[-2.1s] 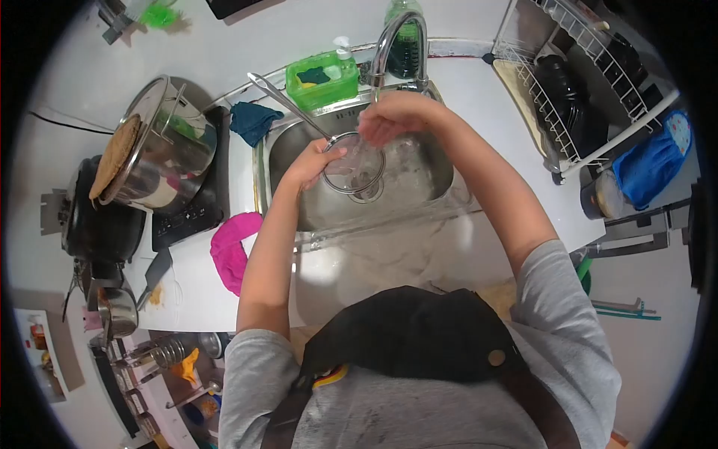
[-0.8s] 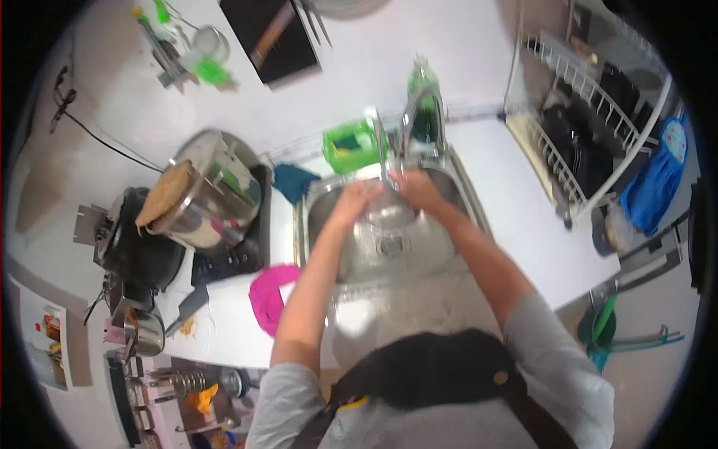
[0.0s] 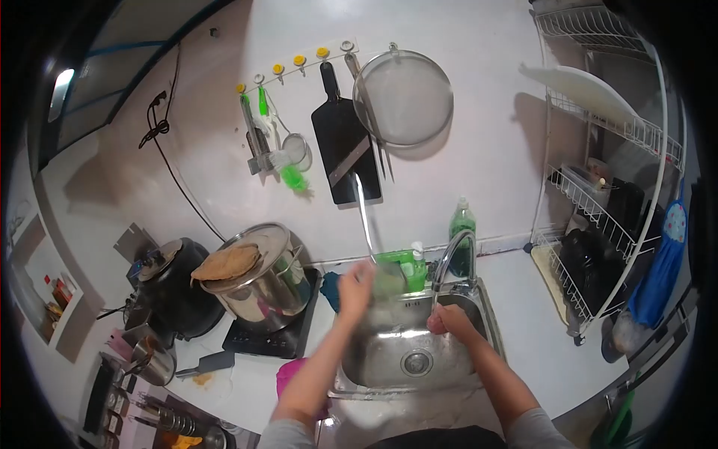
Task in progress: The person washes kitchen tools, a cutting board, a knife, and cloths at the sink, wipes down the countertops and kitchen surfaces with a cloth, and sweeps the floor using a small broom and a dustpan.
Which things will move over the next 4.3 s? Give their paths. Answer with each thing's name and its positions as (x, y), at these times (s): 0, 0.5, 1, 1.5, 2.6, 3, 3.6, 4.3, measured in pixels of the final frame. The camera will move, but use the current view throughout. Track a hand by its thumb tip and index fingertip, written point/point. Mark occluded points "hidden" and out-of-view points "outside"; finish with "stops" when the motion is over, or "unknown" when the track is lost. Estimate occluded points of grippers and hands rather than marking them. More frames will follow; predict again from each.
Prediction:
small metal mesh strainer: (385, 281) (318, 157) (326, 159) stops
pink cloth: (289, 377) (289, 377) (289, 377) (289, 377) (364, 364) (553, 381) (511, 262) (479, 317)
left hand: (373, 270)/(367, 266) (312, 132)/(310, 134) (318, 137)/(320, 138) (392, 297)/(394, 299) (357, 350)/(357, 349) (548, 387)/(549, 364) (528, 279)/(528, 265) (493, 341)/(495, 326)
right hand: (437, 305)/(430, 321) (437, 320)/(432, 334) (427, 325)/(423, 334) (419, 331)/(419, 334) (450, 324)/(453, 311) (591, 353)/(595, 343) (599, 375)/(601, 365) (557, 355)/(556, 346)

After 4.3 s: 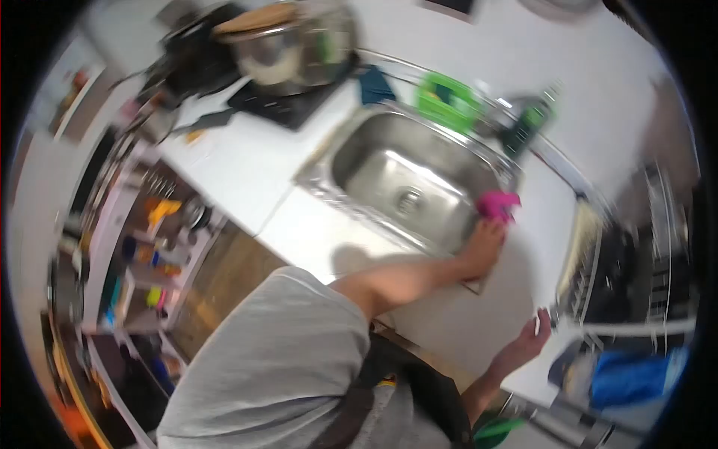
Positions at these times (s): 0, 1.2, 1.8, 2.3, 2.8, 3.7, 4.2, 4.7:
pink cloth: (497, 208) (294, 188) stops
steel cleaver knife: (209, 120) (205, 125) (175, 137) (373, 154) (400, 197) (386, 190) stops
white plastic cutting board: (204, 144) (209, 148) (220, 163) (413, 259) (465, 256) (443, 193) (439, 210) (434, 204)
yellow and green sponge: (444, 94) (444, 94) (444, 94) (444, 94) (444, 94) (447, 136) (450, 158) (420, 162)
left hand: (494, 242)/(507, 229) (176, 145)/(179, 136) (142, 167)/(142, 162) (336, 158)/(340, 148) (379, 197)/(394, 191) (455, 131)/(449, 129) (459, 148)/(456, 146) (423, 161)/(433, 160)
right hand: (535, 320)/(541, 312) (213, 144)/(216, 144) (213, 175)/(217, 171) (428, 350)/(447, 310) (476, 338)/(498, 306) (461, 223)/(468, 203) (437, 256)/(458, 218) (455, 253)/(464, 218)

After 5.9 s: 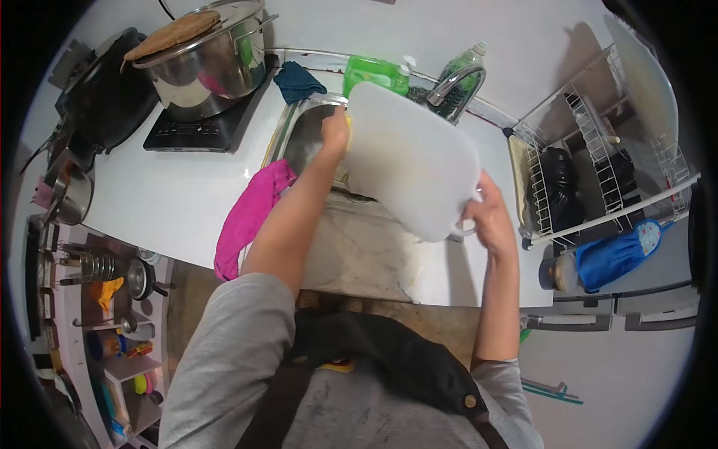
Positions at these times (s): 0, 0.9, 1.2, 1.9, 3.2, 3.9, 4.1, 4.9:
white plastic cutting board: (411, 161) (431, 171) (383, 161) (365, 179) (376, 161) hidden hidden (400, 158)
yellow and green sponge: (347, 129) (377, 67) (417, 143) (379, 63) (376, 68) stops
left hand: (340, 105)/(344, 117) (387, 54)/(394, 64) (416, 130)/(424, 135) (400, 61)/(395, 53) (424, 164)/(420, 157) (434, 130)/(431, 140) (421, 127)/(419, 131) (408, 116)/(414, 115)
right hand: (469, 208)/(457, 166) (491, 228)/(485, 203) (449, 158)/(445, 159) (429, 129)/(424, 131) (447, 162)/(430, 157) (440, 140)/(419, 130) (409, 136)/(417, 127) (409, 114)/(415, 107)

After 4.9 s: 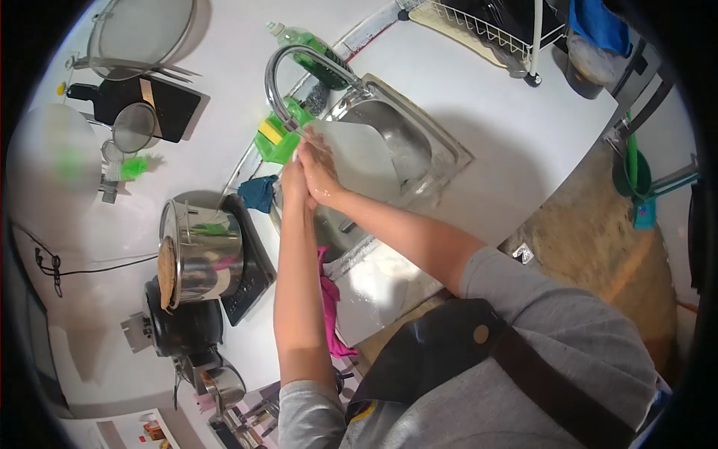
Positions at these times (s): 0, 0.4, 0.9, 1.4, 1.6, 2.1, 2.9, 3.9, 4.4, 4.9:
steel cleaver knife: (353, 215) (353, 215) (353, 215) (353, 215) (353, 215) (353, 215) (380, 175) (320, 193) (362, 167) (354, 152)
white plastic cutting board: (353, 163) (321, 162) (294, 175) (108, 146) (106, 133) (161, 183) (115, 151) stops
yellow and green sponge: (270, 132) (270, 132) (270, 132) (270, 132) (270, 132) (270, 132) (270, 132) (270, 132) (267, 130) (282, 124)
left hand: (304, 150)/(310, 139) (262, 157)/(271, 152) (283, 222)/(289, 216) (87, 198)/(87, 201) (81, 179)/(80, 182) (110, 180)/(101, 188) (374, 192)/(369, 191) (312, 184)/(325, 190) (270, 140)/(271, 145) (280, 125)/(277, 128)
right hand: (302, 150)/(304, 131) (359, 143)/(373, 138) (356, 165)/(357, 166) (329, 156)/(341, 172) (334, 151)/(344, 165) (313, 153)/(326, 168) (362, 177)/(360, 183) (321, 160)/(335, 157) (357, 186)/(365, 190) (362, 187)/(372, 178)

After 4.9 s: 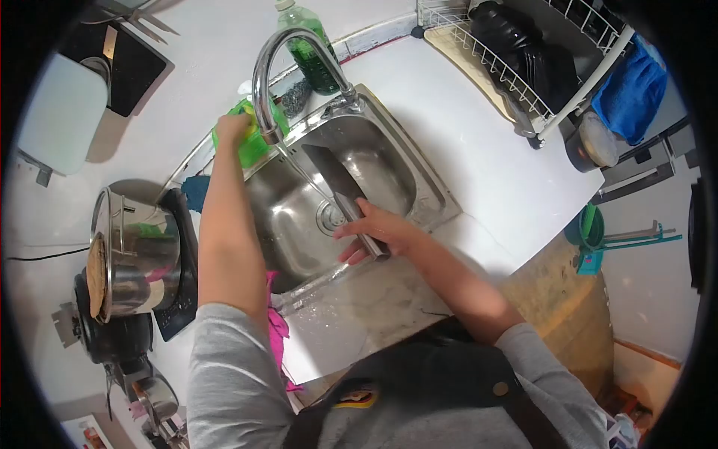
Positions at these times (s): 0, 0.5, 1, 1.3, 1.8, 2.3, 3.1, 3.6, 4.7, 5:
steel cleaver knife: (340, 185) (324, 222) (326, 240) (322, 238) (297, 267) (297, 244) (328, 202) hidden (291, 201) (314, 228)
yellow and green sponge: (247, 117) (322, 172) (330, 160) (329, 163) hidden hidden (333, 140) (339, 141) (236, 127) (236, 127)
left hand: (246, 119)/(241, 121) (297, 164)/(291, 166) (312, 162)/(306, 166) (312, 162)/(306, 164) (296, 175)/(296, 179) (339, 182)/(330, 183) (318, 143)/(318, 147) (314, 139)/(310, 146) (299, 168)/(312, 156) (296, 166)/(291, 179)
right hand: (340, 228)/(347, 213) (350, 259)/(338, 228) (364, 269)/(358, 234) (358, 231)/(355, 229) (366, 248)/(365, 253) (322, 190)/(306, 200) (317, 171)/(313, 180) (279, 158)/(263, 171) (310, 196)/(303, 191) (325, 182)/(318, 187)

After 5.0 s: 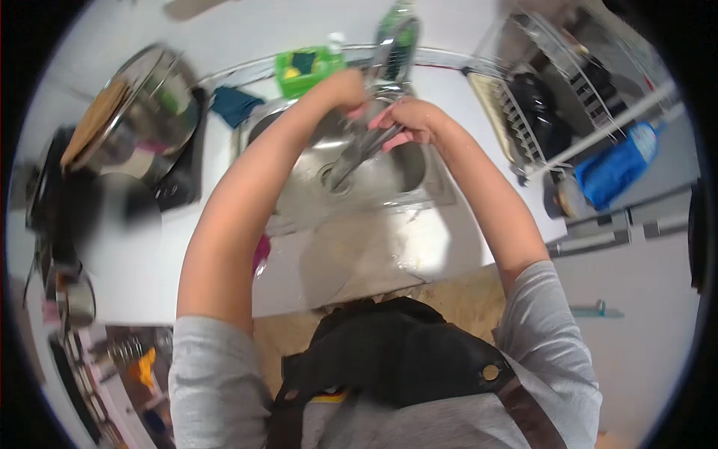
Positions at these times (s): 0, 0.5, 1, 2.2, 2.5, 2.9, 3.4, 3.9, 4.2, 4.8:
steel cleaver knife: (359, 153) (494, 135) (509, 140) (509, 140) (509, 140) hidden hidden hidden hidden hidden
dark teal cloth: (233, 104) (233, 104) (233, 104) (351, 159) (352, 148) (316, 164) (340, 173) (306, 118) (319, 117) (299, 148)
left hand: (360, 106)/(351, 113) (374, 118)/(374, 127) (352, 127)/(361, 130) (340, 137)/(336, 135) (374, 113)/(349, 117) (391, 117)/(386, 138) (365, 140)/(362, 142) (372, 99)/(366, 98) (373, 107)/(365, 95) (351, 126)/(333, 121)
right hand: (384, 124)/(374, 126) (514, 179)/(509, 167) (512, 152)/(516, 149) (346, 113)/(345, 121) (383, 118)/(378, 128) (365, 133)/(356, 134) (381, 127)/(366, 137) (379, 119)/(359, 128) (398, 117)/(362, 116) (362, 132)/(357, 132)

